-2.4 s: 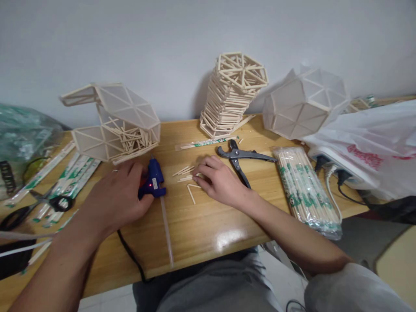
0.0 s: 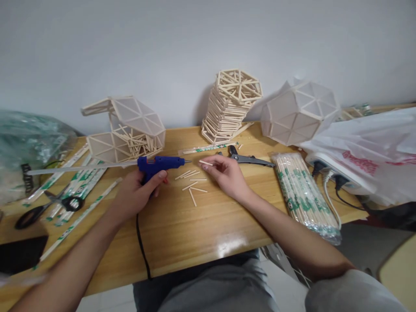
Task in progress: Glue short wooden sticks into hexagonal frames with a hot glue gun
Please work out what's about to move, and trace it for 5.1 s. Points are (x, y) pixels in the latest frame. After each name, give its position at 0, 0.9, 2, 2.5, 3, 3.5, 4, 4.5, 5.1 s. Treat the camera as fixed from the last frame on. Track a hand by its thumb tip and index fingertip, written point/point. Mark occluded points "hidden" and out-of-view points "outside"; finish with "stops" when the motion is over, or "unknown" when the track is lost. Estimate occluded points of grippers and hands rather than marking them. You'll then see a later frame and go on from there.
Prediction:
blue hot glue gun: (158, 165) (154, 167) (154, 168) (160, 169) (181, 178) (185, 180) stops
short wooden stick: (206, 163) (194, 169) (194, 169) (197, 177) (202, 206) stops
left hand: (166, 171)/(162, 184) (162, 168)/(158, 183) (162, 169)/(156, 186) (171, 179)/(165, 179) (189, 192)/(179, 181) stops
right hand: (199, 165)/(199, 163) (195, 172)/(196, 172) (194, 173)/(195, 172) (197, 183)/(196, 180) (205, 208)/(203, 210) (204, 206)/(201, 208) (203, 205)/(200, 207) stops

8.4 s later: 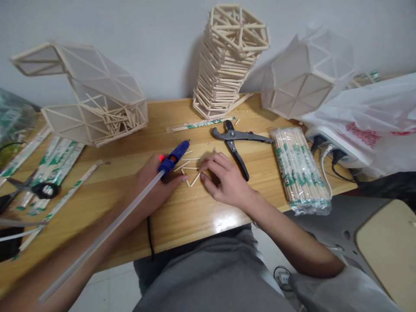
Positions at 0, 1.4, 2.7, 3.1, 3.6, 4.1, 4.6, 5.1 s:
blue hot glue gun: (174, 158) (173, 175) (153, 163) (170, 167) stops
left hand: (184, 174)/(172, 160) (180, 181)/(170, 184) (166, 166)/(152, 174) (180, 173)/(166, 168) stops
right hand: (203, 175)/(200, 175) (205, 174)/(199, 162) (205, 174)/(200, 163) (201, 178)/(198, 173) (202, 178)/(198, 171) (202, 177)/(198, 170) (202, 178)/(197, 170) (200, 179)/(197, 178)

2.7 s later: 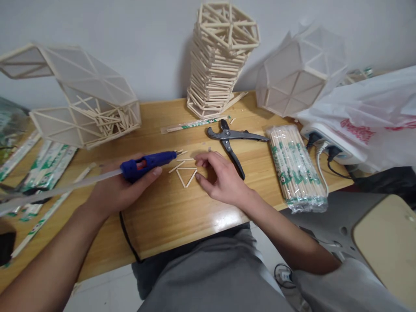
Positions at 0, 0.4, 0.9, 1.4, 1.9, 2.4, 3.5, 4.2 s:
blue hot glue gun: (147, 165) (165, 169) stops
left hand: (160, 168)/(146, 176) (175, 174)/(161, 170) stops
right hand: (200, 174)/(195, 164) (197, 179)/(193, 173) (197, 179)/(193, 172) (197, 177)/(193, 170) (197, 178)/(192, 170) (195, 179)/(193, 179) (195, 180)/(192, 172) (195, 180)/(192, 172)

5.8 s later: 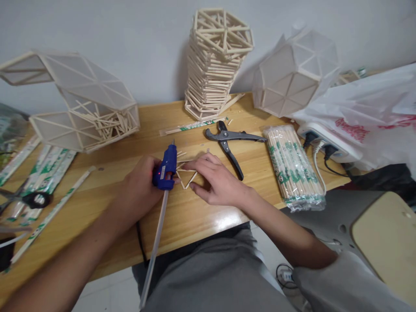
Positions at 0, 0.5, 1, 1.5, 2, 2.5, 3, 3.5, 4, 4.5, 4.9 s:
blue hot glue gun: (166, 168) (166, 168) (167, 168) (166, 168) (161, 169) (163, 167) (155, 165) (153, 167) (162, 174) (166, 178) (145, 164)
short wooden stick: hidden hidden hidden hidden hidden hidden hidden hidden (182, 164) (185, 167) (198, 153)
left hand: (177, 175)/(162, 170) (175, 175)/(162, 170) (177, 174)/(162, 170) (177, 173)/(162, 170) (161, 177)/(159, 169) (163, 173)/(162, 166) (155, 171)/(152, 163) (160, 167)/(155, 165) (163, 178)/(164, 169) (165, 183)/(169, 173) (159, 166)/(155, 166)
right hand: (192, 183)/(181, 172) (192, 184)/(180, 172) (193, 184)/(180, 173) (192, 185)/(181, 172) (194, 173)/(189, 162) (197, 167)/(194, 161) (194, 172)/(188, 165) (198, 165)/(197, 164) (189, 176)/(186, 165) (190, 175)/(186, 177) (204, 157)/(198, 155)

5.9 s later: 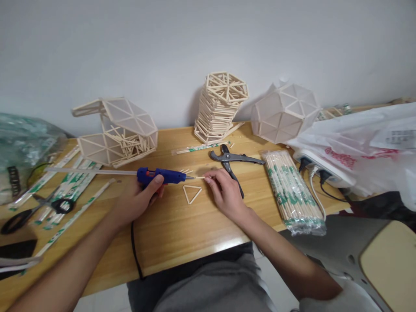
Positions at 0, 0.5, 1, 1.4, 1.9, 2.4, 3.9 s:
blue hot glue gun: (159, 178) (159, 177) (160, 176) (159, 173) (160, 172) (161, 173) (180, 187)
short wooden stick: (199, 178) (198, 178) (197, 179) (201, 198) (197, 204) (194, 205) (193, 204)
left hand: (164, 174)/(158, 194) (167, 174)/(159, 194) (166, 174)/(160, 192) (166, 175)/(160, 186) (167, 176)/(160, 187) (167, 176)/(160, 188) (186, 192)/(178, 188)
right hand: (207, 179)/(203, 179) (206, 179)/(202, 180) (206, 179)/(202, 181) (209, 197)/(205, 199) (204, 207)/(199, 206) (201, 207)/(197, 209) (199, 209)/(196, 209)

